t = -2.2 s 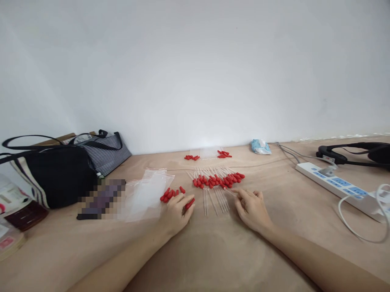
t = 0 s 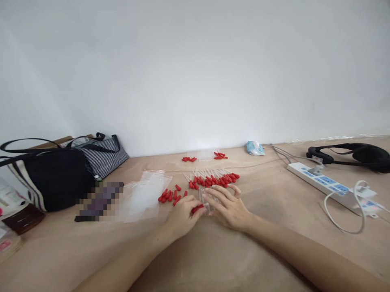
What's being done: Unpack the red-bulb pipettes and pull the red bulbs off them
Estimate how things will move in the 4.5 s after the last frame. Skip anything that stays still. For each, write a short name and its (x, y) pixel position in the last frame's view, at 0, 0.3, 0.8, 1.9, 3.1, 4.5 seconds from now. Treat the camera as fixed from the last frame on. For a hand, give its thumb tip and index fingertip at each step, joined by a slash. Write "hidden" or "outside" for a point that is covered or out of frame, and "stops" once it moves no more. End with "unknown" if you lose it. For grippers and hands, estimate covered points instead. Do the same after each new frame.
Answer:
glass pipette: (207, 204) (209, 221) (214, 200) hidden hidden hidden
red rubber bulb: (197, 209) (202, 222) (182, 207) hidden hidden hidden
glass pipette: hidden hidden hidden (190, 177) (205, 219) hidden
red rubber bulb: hidden hidden hidden (186, 187) (198, 220) hidden
left hand: (205, 207)/(204, 213) (203, 224)/(201, 227) (182, 207)/(185, 207) (185, 191)/(182, 195) (195, 219)/(194, 225) (188, 179)/(186, 183)
right hand: (209, 211)/(203, 201) (213, 219)/(210, 220) (221, 202)/(214, 200) (219, 198)/(216, 189) (209, 220)/(206, 219) (207, 203)/(212, 198)

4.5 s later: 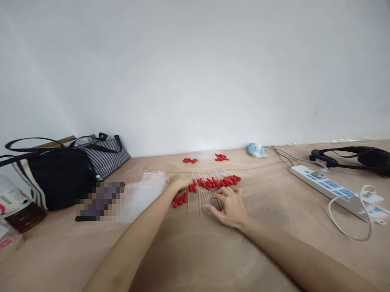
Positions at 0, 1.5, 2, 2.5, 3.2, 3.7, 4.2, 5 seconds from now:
glass pipette: hidden (204, 217) (217, 210) (199, 209) hidden hidden hidden hidden
red rubber bulb: hidden (197, 217) (168, 210) (178, 187) hidden hidden hidden hidden
glass pipette: hidden hidden hidden (187, 181) (189, 170) (203, 219) (205, 222) (206, 200)
red rubber bulb: hidden (190, 191) (190, 191) (190, 191) (193, 207) (195, 220) (196, 222) (163, 204)
left hand: (189, 180)/(186, 184) (194, 215)/(193, 219) (176, 208)/(175, 215) (183, 186)/(178, 189) (188, 179)/(187, 184) (195, 221)/(193, 223) (194, 222)/(188, 231) (172, 201)/(170, 202)
right hand: (208, 205)/(213, 200) (211, 217)/(209, 217) (220, 212)/(220, 215) (198, 200)/(201, 204) (218, 204)/(216, 197) (211, 219)/(209, 220) (213, 223)/(214, 227) (211, 202)/(208, 204)

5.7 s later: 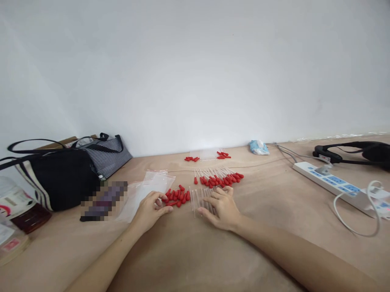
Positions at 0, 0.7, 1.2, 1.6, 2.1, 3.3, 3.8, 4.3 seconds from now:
glass pipette: (195, 173) (202, 193) (211, 217) (210, 220) (210, 195) hidden hidden hidden
red rubber bulb: (196, 181) (197, 199) (198, 217) (199, 221) (167, 187) hidden hidden hidden
glass pipette: hidden hidden hidden hidden hidden (193, 165) (209, 214) (219, 207)
red rubber bulb: hidden hidden hidden hidden hidden (188, 175) (198, 215) (180, 214)
right hand: (200, 211)/(203, 205) (230, 198)/(232, 205) (216, 217)/(212, 213) (221, 218)/(221, 222) (213, 197)/(210, 198) (225, 200)/(222, 195) (216, 216)/(211, 215) (226, 210)/(222, 213)

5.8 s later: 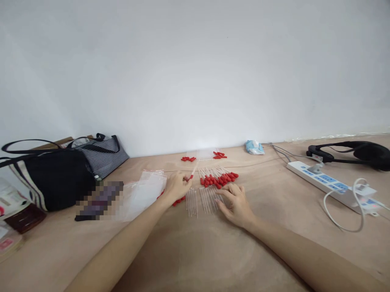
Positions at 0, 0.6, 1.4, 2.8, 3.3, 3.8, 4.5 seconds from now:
glass pipette: hidden (203, 216) (209, 199) hidden hidden hidden hidden
red rubber bulb: hidden (193, 217) (148, 188) (153, 196) stops
glass pipette: hidden hidden hidden hidden (200, 216) (188, 207) (197, 196)
red rubber bulb: hidden hidden hidden (221, 184) (208, 215) (237, 205) (229, 193)
right hand: (218, 199)/(215, 194) (209, 215)/(206, 215) (212, 199)/(209, 200) (217, 185)/(214, 185) (212, 215)/(209, 214) (228, 205)/(232, 211) (231, 189)/(232, 189)

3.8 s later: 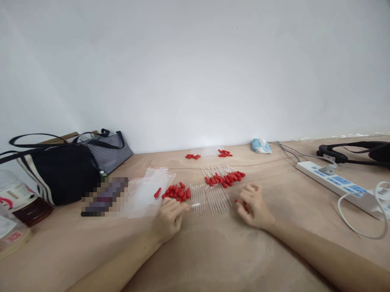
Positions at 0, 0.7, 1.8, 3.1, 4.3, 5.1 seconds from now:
glass pipette: (194, 206) (204, 195) hidden hidden hidden hidden
red rubber bulb: (245, 205) (236, 193) hidden hidden hidden hidden
glass pipette: hidden hidden (211, 209) (200, 197) hidden hidden
red rubber bulb: hidden hidden (219, 206) (231, 195) stops
glass pipette: hidden hidden hidden hidden (212, 211) (192, 196)
red rubber bulb: hidden hidden hidden hidden (222, 209) (248, 191)
left hand: (190, 211)/(192, 215) (207, 199)/(206, 187) (209, 212)/(211, 207) (198, 196)/(202, 196) (208, 212)/(210, 211) (190, 199)/(197, 191)
right hand: (236, 205)/(240, 211) (238, 188)/(239, 188) (225, 201)/(222, 206) (241, 180)/(241, 182) (221, 214)/(220, 212) (242, 190)/(236, 190)

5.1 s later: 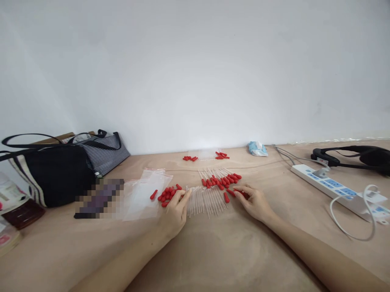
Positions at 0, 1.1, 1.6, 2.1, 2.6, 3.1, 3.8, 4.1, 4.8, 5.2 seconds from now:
glass pipette: hidden hidden (207, 212) (194, 208) (201, 193) hidden hidden hidden hidden hidden
red rubber bulb: hidden (234, 178) (216, 211) (248, 199) (240, 192) hidden hidden hidden hidden hidden
glass pipette with red bulb: hidden hidden hidden hidden hidden hidden (217, 178) (215, 187) (211, 217) (211, 224)
left hand: (185, 201)/(193, 194) (198, 209)/(199, 199) (205, 214)/(207, 211) (189, 209)/(192, 209) (198, 197)/(202, 198) (209, 233)/(209, 202) (198, 204)/(201, 200) (197, 204)/(201, 200) (204, 217)/(204, 218) (202, 223)/(202, 226)
right hand: (237, 193)/(232, 192) (229, 179)/(229, 183) (216, 216)/(213, 212) (239, 199)/(240, 203) (234, 189)/(233, 197) (223, 185)/(223, 185) (213, 179)/(218, 182) (217, 180)/(216, 184) (214, 221)/(212, 215) (220, 225)/(222, 228)

